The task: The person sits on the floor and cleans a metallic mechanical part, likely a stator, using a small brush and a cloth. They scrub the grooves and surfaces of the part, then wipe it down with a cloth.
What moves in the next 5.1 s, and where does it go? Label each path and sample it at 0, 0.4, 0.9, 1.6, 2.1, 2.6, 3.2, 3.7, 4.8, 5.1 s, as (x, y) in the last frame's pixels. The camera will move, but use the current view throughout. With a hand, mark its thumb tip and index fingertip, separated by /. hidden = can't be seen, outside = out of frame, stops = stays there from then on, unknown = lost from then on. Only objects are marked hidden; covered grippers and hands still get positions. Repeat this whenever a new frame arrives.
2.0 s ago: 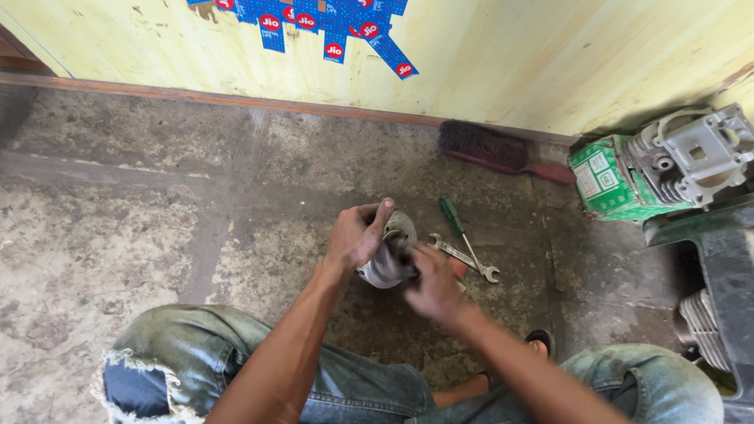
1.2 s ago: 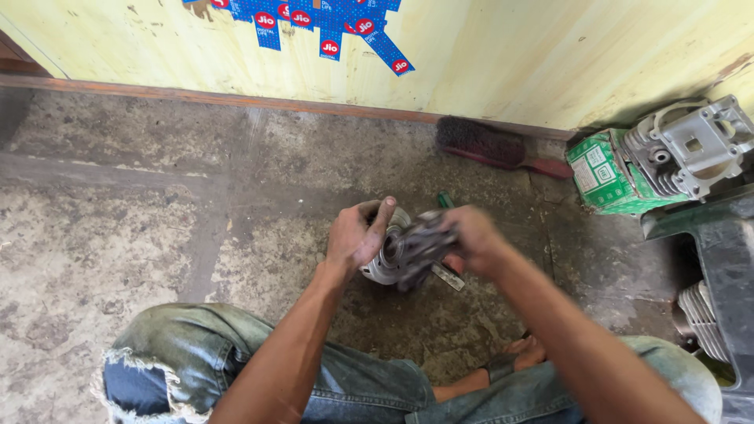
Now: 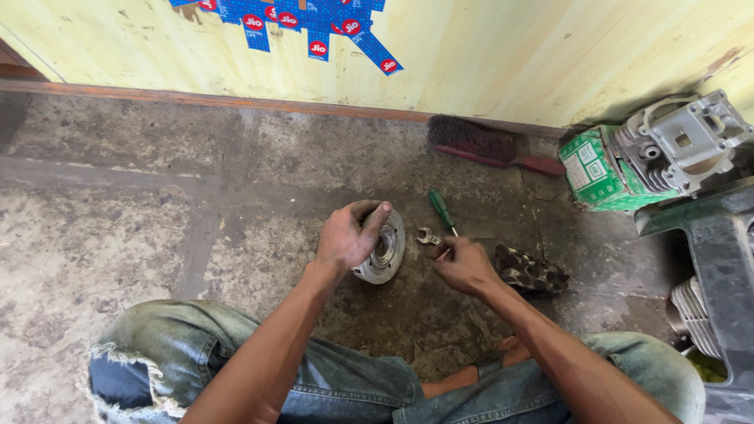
finned metal cylinder head: (379, 247) (377, 249) (378, 247) (377, 255) (381, 256) (380, 255) (388, 237) (367, 242) stops
small grey sandpaper strip: (444, 253) (401, 248) (389, 257) hidden hidden hidden (408, 248) (394, 247) (370, 254) (374, 252)
left hand: (388, 205)/(380, 205) (392, 207)/(383, 207) (400, 218)/(395, 211) (396, 227)/(400, 217) (401, 231)/(403, 218) (402, 232)/(403, 221) (405, 232)/(376, 212) (386, 222)/(351, 199) (384, 222)/(357, 204) (385, 223)/(361, 211)
right hand: (439, 265)/(440, 257) (407, 261)/(405, 241) (392, 265)/(397, 262) (399, 271)/(403, 259) (399, 280)/(398, 263) (397, 282)/(400, 277) (408, 262)/(406, 253) (394, 258)/(398, 262) (378, 279)/(380, 275) (384, 273)/(383, 268)

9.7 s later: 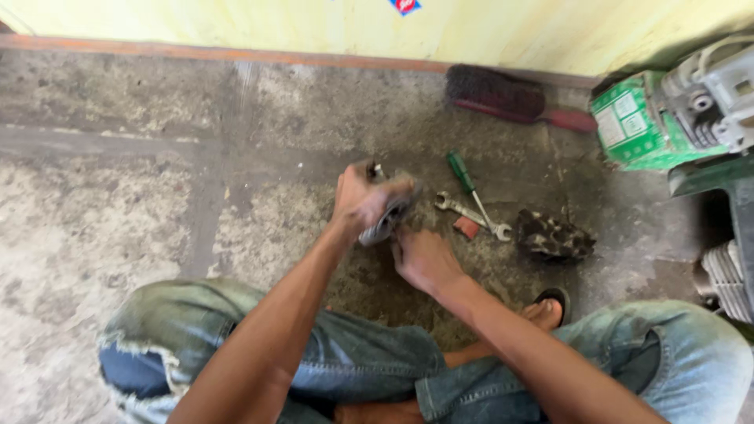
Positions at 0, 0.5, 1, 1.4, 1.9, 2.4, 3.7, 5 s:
right hand: (404, 242)/(411, 246) (406, 237)/(413, 233) (402, 238)/(409, 234) (408, 244)/(418, 245) (401, 234)/(410, 228) (399, 240)/(410, 238) stops

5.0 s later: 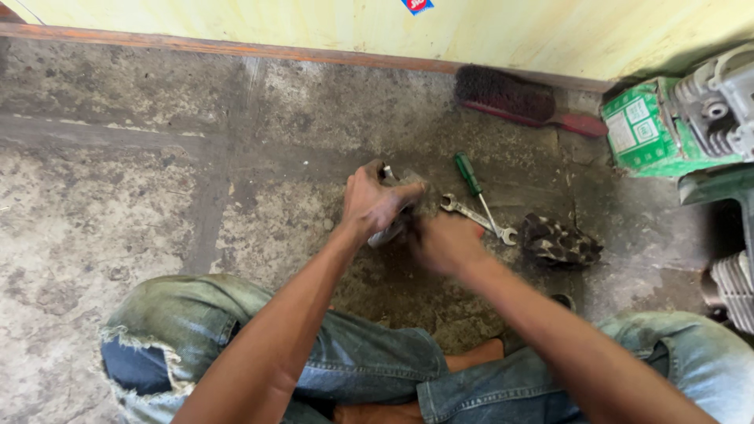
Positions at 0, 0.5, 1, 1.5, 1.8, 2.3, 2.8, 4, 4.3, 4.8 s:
small grey sandpaper strip: hidden hidden hidden hidden (405, 222) (429, 217) (455, 212) (404, 223) (399, 218) (404, 216)
left hand: (419, 189)/(392, 177) (423, 189)/(393, 173) (422, 190)/(396, 173) (423, 188)/(395, 175) (422, 190)/(393, 175) (421, 188)/(391, 169) (413, 218)/(389, 152) (415, 184)/(397, 172) (410, 184)/(396, 169) (411, 180)/(389, 170)
right hand: (403, 239)/(419, 243) (407, 239)/(421, 240) (412, 234)/(424, 236) (410, 238)/(419, 236) (410, 239)/(418, 235) (415, 238)/(418, 228) (457, 227)/(465, 215) (417, 239)/(411, 224) (409, 237)/(401, 221) (411, 240)/(408, 225)

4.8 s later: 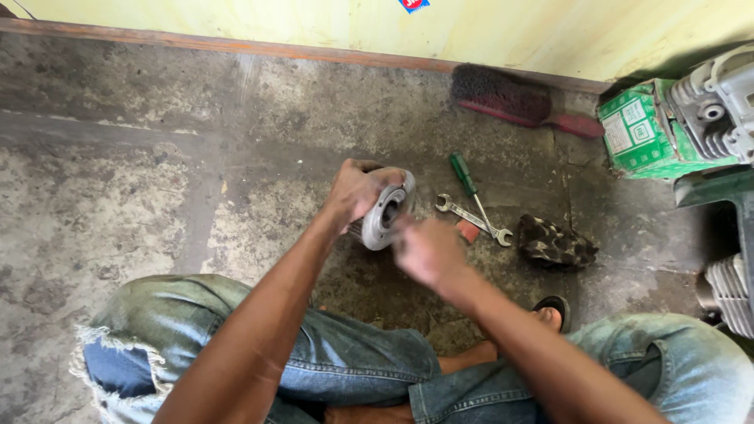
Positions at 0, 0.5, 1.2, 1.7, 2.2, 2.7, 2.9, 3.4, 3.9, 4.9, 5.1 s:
left hand: (402, 179)/(381, 170) (401, 178)/(389, 176) (409, 188)/(387, 176) (405, 184)/(380, 171) (409, 184)/(393, 178) (408, 189)/(393, 178) (409, 188)/(387, 174) (410, 189)/(396, 176) (411, 186)/(402, 177) (419, 200)/(405, 182) (416, 200)/(406, 182)

